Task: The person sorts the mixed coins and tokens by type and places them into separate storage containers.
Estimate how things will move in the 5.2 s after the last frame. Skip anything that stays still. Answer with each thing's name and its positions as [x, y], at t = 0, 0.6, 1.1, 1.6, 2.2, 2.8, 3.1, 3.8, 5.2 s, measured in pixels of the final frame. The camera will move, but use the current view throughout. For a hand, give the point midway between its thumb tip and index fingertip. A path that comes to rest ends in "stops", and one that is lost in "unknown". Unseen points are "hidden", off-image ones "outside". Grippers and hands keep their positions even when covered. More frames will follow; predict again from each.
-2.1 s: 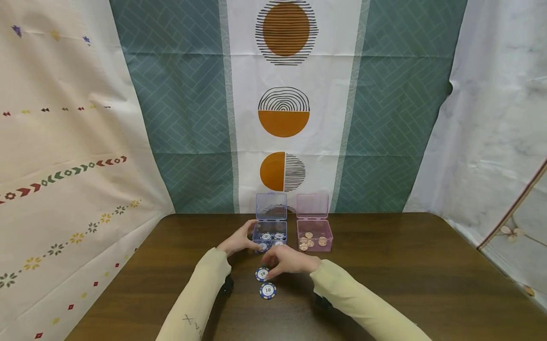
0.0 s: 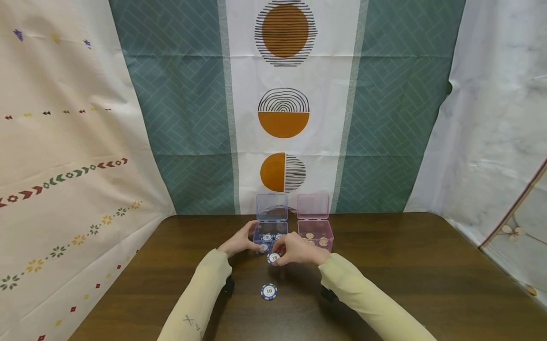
blue and white poker chip: [273, 259] [277, 234] [275, 227] hidden hidden hidden hidden hidden hidden
right hand: [270, 260] [273, 236] [271, 229] [269, 218] [268, 222] [267, 241] [267, 249] [266, 275] [265, 288]

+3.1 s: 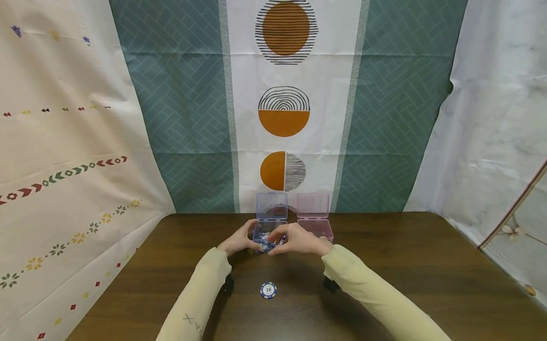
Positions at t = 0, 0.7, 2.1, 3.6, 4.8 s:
blue and white poker chip: [268, 290] [268, 290] [268, 285] [277, 236] hidden
right hand: [266, 249] [265, 275] [264, 287] [273, 239] [270, 224]

